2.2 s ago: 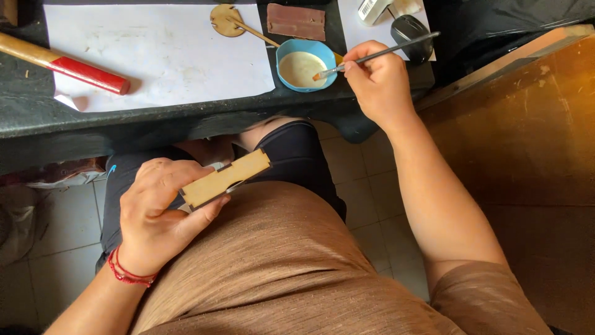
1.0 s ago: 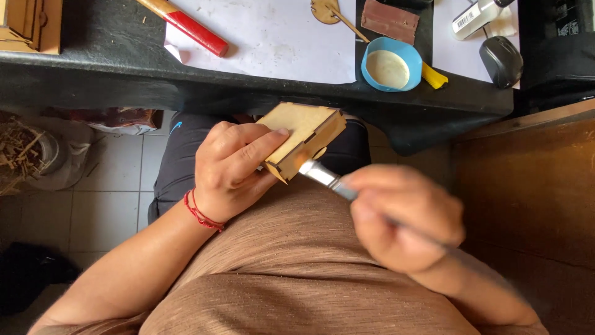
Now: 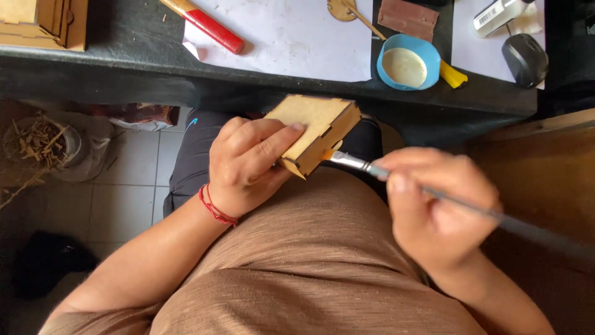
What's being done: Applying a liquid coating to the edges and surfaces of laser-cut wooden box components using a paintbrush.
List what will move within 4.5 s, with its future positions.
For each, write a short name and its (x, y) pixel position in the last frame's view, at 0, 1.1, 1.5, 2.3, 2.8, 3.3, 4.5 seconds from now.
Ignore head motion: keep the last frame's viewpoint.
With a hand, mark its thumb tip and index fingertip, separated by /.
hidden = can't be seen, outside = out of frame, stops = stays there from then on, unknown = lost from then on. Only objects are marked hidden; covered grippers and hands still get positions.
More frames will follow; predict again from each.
black-handled paintbrush: (457, 201) (490, 105) (522, 114) (482, 199) (482, 204) (490, 177) (490, 177)
right hand: (395, 181)/(392, 182) (412, 104)/(416, 106) (443, 102)/(443, 105) (397, 160)/(405, 157) (396, 161)/(397, 171) (405, 142)/(410, 145) (432, 148)/(430, 154)

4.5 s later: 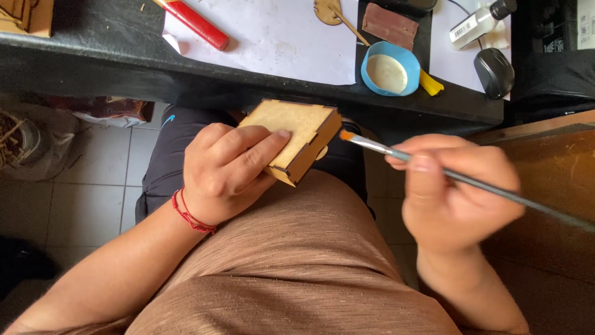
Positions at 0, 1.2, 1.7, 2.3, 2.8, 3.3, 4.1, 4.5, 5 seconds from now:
laser-cut wooden box: (294, 139) (292, 138) (295, 139) (299, 138) (281, 156) (258, 174) (279, 168) (278, 166) (281, 161)
black-handled paintbrush: (470, 181) (459, 184) (432, 238) (454, 212) (497, 218) (458, 252) (348, 286) (361, 291) (406, 247)
left hand: (277, 150)/(284, 134) (277, 150)/(284, 136) (279, 151)/(282, 134) (283, 157)/(282, 134) (241, 146)/(282, 123) (236, 138)/(306, 114) (253, 144)/(283, 127) (254, 141)/(282, 126) (257, 138)/(283, 124)
right hand: (416, 153)/(414, 159) (390, 163)/(396, 166) (372, 219)/(384, 202) (403, 181)/(403, 182) (498, 226)/(513, 205) (458, 226)/(442, 201) (321, 297)/(321, 279) (337, 283)/(333, 262) (348, 227)/(344, 215)

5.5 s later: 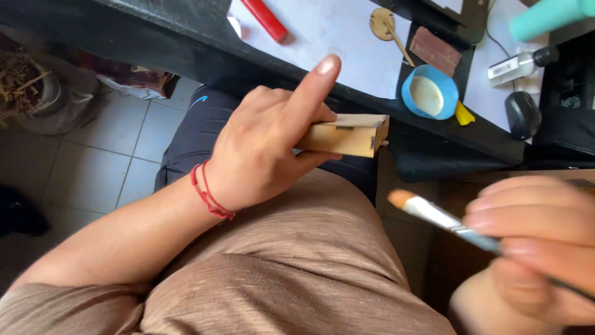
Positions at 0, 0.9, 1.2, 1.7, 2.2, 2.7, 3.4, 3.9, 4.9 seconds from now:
laser-cut wooden box: (335, 136) (362, 148) (398, 154) (355, 126) (365, 116) (379, 115) (370, 104) (356, 117) (345, 146)
black-handled paintbrush: (521, 259) (453, 150) (447, 139) (421, 139) (531, 129) (492, 111) (528, 109) (480, 171) (540, 257)
left hand: (338, 147)/(322, 70) (338, 184)/(327, 165) (361, 189)/(397, 78) (345, 150)/(381, 123) (366, 114)/(391, 114) (365, 92)/(385, 105) (348, 79)/(387, 110) (322, 90)/(373, 113) (307, 120)/(369, 133)
right hand: (527, 279)/(515, 242) (417, 171)/(395, 158) (420, 154)/(385, 147) (404, 135)/(383, 129) (487, 112)/(486, 111) (459, 103)/(468, 105) (523, 101)/(507, 105) (425, 138)/(439, 129) (448, 211)/(463, 199)

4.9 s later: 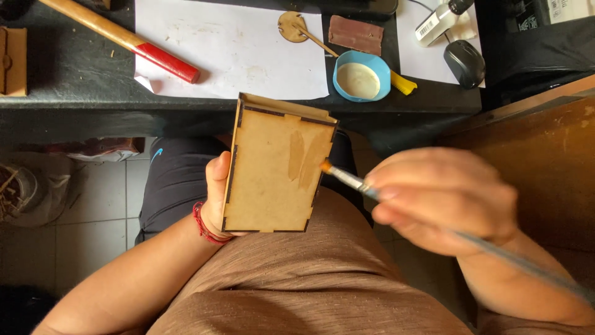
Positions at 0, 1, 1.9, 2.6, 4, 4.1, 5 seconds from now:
laser-cut wooden box: (278, 166) (281, 170) (281, 173) (283, 177) (289, 180) (290, 176) (290, 176)
black-handled paintbrush: (460, 234) (432, 260) (460, 195) (434, 211) (395, 216) (384, 244) (429, 228)
left hand: (225, 157)/(303, 142) (231, 159)/(302, 149) (236, 163)/(306, 152) (242, 167)/(313, 158) (253, 168)/(318, 177) (253, 169)/(312, 179) (252, 166)/(316, 173)
right hand: (371, 210)/(379, 194) (355, 233)/(363, 220) (375, 179)/(382, 167) (353, 184)/(367, 173) (334, 181)/(360, 177) (318, 200)/(344, 205) (349, 193)/(384, 213)

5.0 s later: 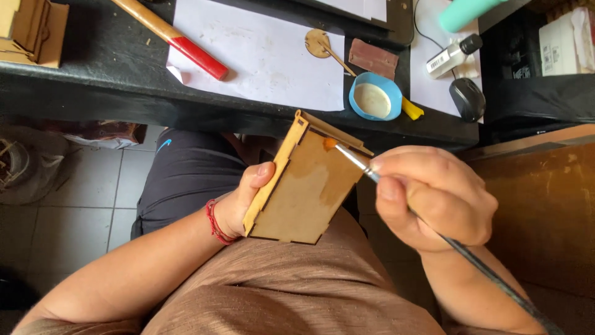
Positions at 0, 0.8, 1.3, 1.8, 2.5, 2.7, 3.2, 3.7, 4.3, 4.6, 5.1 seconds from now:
laser-cut wooden box: (304, 181) (280, 165) (287, 167) (282, 162) (282, 163) (282, 163) (283, 163) (288, 157) (286, 160) (285, 160) (292, 165)
black-handled paintbrush: (444, 237) (484, 108) (432, 100) (471, 109) (431, 113) (419, 113) (459, 94) (414, 197) (410, 211) (400, 240) (393, 223)
left hand: (271, 167)/(327, 182) (238, 147)/(295, 145) (253, 147)/(307, 143) (246, 144)/(296, 141) (243, 146)/(291, 143) (245, 147)/(293, 145) (245, 146)/(295, 145) (246, 137)/(304, 134) (244, 143)/(306, 142) (242, 146)/(303, 144) (252, 149)/(307, 152)
right hand: (373, 198)/(401, 221) (424, 104)/(430, 109) (399, 105)/(404, 109) (432, 107)/(439, 101) (408, 112)/(405, 108) (397, 115)/(397, 115) (429, 95)/(434, 92) (348, 177)/(357, 184) (353, 192)/(359, 191) (343, 216)/(344, 208) (330, 203)/(332, 199)

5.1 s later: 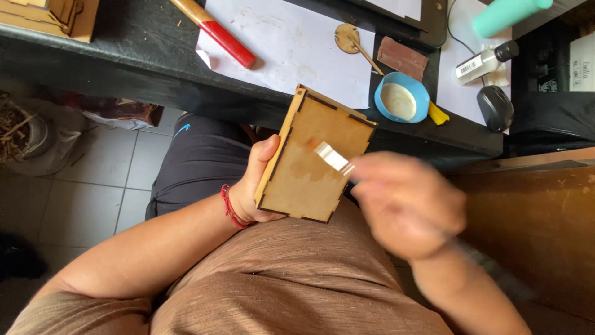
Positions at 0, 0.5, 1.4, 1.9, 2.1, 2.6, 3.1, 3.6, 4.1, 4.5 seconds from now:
laser-cut wooden box: (312, 156) (317, 153) (314, 154) (314, 150) (314, 148) (311, 144) (315, 143) (310, 149) (312, 157) (314, 159)
black-handled paintbrush: (423, 223) (427, 220) (455, 193) (397, 232) (392, 241) (405, 235) (408, 238) (447, 223) (427, 243) (407, 253)
left hand: (274, 137)/(329, 144) (281, 140)/(325, 159) (278, 141)/(330, 154) (276, 137)/(329, 151) (278, 135)/(328, 152) (275, 132)/(329, 145) (277, 129)/(331, 141) (269, 133)/(330, 138) (271, 137)/(329, 147) (275, 142)/(332, 151)
right hand: (357, 197)/(358, 193) (343, 199)/(346, 195) (403, 181)/(404, 181) (340, 203)/(358, 216) (325, 216)/(337, 220) (331, 214)/(344, 216) (335, 211)/(349, 212) (373, 206)/(379, 210) (368, 205)/(378, 206) (345, 228)/(352, 221)

